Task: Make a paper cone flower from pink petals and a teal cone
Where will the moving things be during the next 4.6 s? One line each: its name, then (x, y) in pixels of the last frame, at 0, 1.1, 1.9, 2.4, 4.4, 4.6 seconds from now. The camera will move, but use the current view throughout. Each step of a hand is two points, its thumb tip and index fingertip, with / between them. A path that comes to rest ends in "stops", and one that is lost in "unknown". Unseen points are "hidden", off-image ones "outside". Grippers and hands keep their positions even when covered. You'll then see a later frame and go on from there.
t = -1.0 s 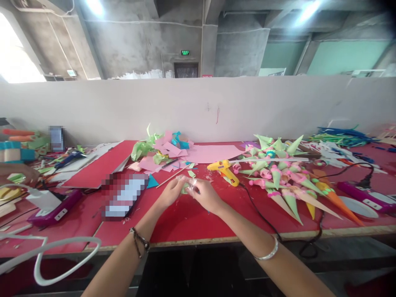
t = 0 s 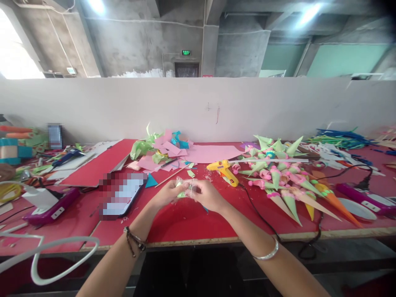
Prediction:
small clear bag of light green clay: (183, 189) (190, 181) (180, 181) (174, 181) stops
left hand: (189, 185)/(184, 197) (188, 176)/(186, 187) (181, 162)/(186, 161) (183, 171)/(208, 167) (173, 181)/(173, 164) (188, 182)/(195, 169)
right hand: (187, 193)/(181, 190) (198, 181)/(194, 180) (197, 180)/(187, 171) (187, 176)/(185, 156) (165, 210)/(162, 177) (176, 189)/(169, 164)

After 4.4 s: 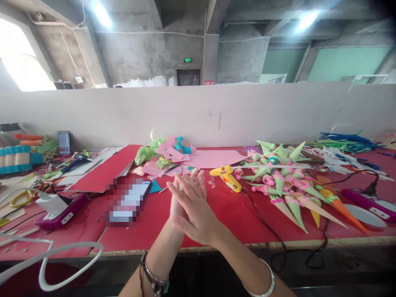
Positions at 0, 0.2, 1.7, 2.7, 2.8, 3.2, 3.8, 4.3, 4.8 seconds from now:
teal paper cone with pink petals: (206, 205) (206, 205) (206, 205) (206, 205) (206, 205) (199, 203) (188, 187) (188, 194) (188, 190)
left hand: (178, 186)/(178, 170) (192, 187)/(198, 175) unknown
right hand: (171, 215)/(168, 183) (181, 195)/(174, 170) (171, 218)/(171, 186) (212, 176)/(202, 175) (208, 173)/(202, 176) (199, 173)/(193, 172) (197, 179)/(192, 179) (195, 182)/(191, 179) (196, 178)/(195, 178)

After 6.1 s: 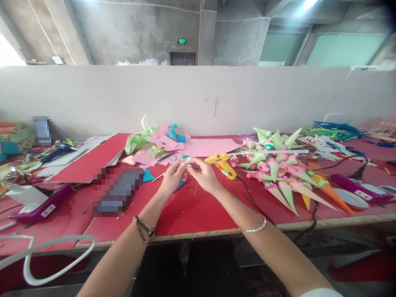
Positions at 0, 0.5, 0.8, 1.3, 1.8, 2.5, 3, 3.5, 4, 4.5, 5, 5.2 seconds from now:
teal paper cone with pink petals: (180, 183) (176, 185) (176, 185) (178, 183) (178, 178) (180, 172) stops
left hand: (185, 162)/(182, 169) (174, 166)/(174, 159) (176, 165)/(179, 165) (178, 171)/(182, 171) (181, 184)/(177, 174) (185, 175)/(185, 167) (183, 174)/(185, 162) (185, 173)/(185, 162) (183, 171)/(181, 163) (184, 170)/(179, 162) (188, 172)/(183, 168) (187, 172)/(183, 169)
right hand: (189, 167)/(186, 166) (190, 164)/(191, 165) (191, 167)/(186, 166) (186, 173)/(182, 171) (190, 170)/(184, 170) (190, 166)/(187, 165) (196, 160)/(193, 157) (198, 158)/(194, 159) (196, 160)/(196, 162) (198, 158)/(193, 162) (197, 159)/(195, 160) (200, 157)/(196, 161)

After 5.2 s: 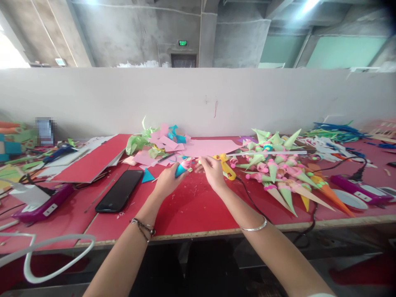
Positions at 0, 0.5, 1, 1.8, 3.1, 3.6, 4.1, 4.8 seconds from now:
left hand: (187, 172)/(183, 169) (188, 175)/(187, 167) (185, 176)/(186, 165) (186, 171)/(186, 171) (188, 172)/(188, 171) (190, 176)/(190, 175) (189, 176)/(190, 178) (190, 177)/(196, 176)
right hand: (200, 157)/(196, 162) (198, 159)/(195, 158) (194, 161)/(190, 157) (191, 168)/(190, 148) (191, 165)/(186, 151) (192, 163)/(189, 159) (189, 166)/(187, 157) (184, 176)/(181, 170)

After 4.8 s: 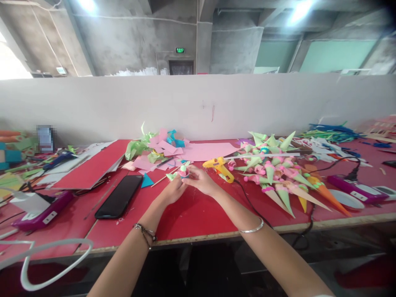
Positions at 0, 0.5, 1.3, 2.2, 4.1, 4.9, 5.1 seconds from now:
teal paper cone with pink petals: (184, 173) (190, 172) (188, 183) (193, 192) stops
small clear bag of light green clay: (171, 176) (174, 173) (177, 174) (181, 174) (181, 177) (179, 176) (175, 180)
left hand: (189, 181)/(194, 180) (174, 182)/(183, 175) (171, 169)/(171, 164) (178, 166)/(184, 175) unknown
right hand: (182, 181)/(179, 175) (186, 174)/(185, 177) (184, 183)/(196, 191) (187, 173)/(187, 173) (186, 174)/(185, 174) (185, 173)/(184, 174) (192, 165)/(191, 169)

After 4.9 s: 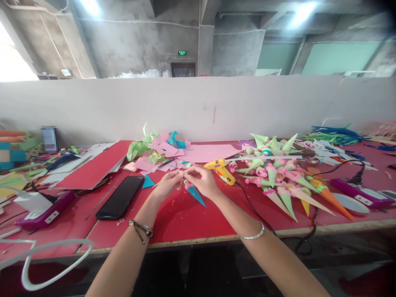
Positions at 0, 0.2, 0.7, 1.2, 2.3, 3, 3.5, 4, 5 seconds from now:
teal paper cone with pink petals: (195, 193) (195, 193) (195, 193) (195, 193) (194, 180) (190, 181) (186, 175) (187, 177) (188, 178)
small clear bag of light green clay: (181, 177) (176, 181) (175, 181) (175, 182) (165, 181) stops
left hand: (184, 172)/(184, 178) (174, 165)/(175, 171) (177, 173)/(180, 169) (177, 169)/(179, 167) (185, 180)/(191, 177) (193, 183)/(192, 187) (189, 176)/(192, 177) (192, 179)/(194, 177) (193, 183)/(193, 183)
right hand: (186, 174)/(185, 175) (194, 166)/(192, 170) (191, 169)/(190, 175) (190, 172)/(187, 175) (188, 174)/(188, 165) (192, 170)/(189, 169) (192, 169)/(192, 169) (191, 169)/(189, 168) (188, 172)/(184, 173)

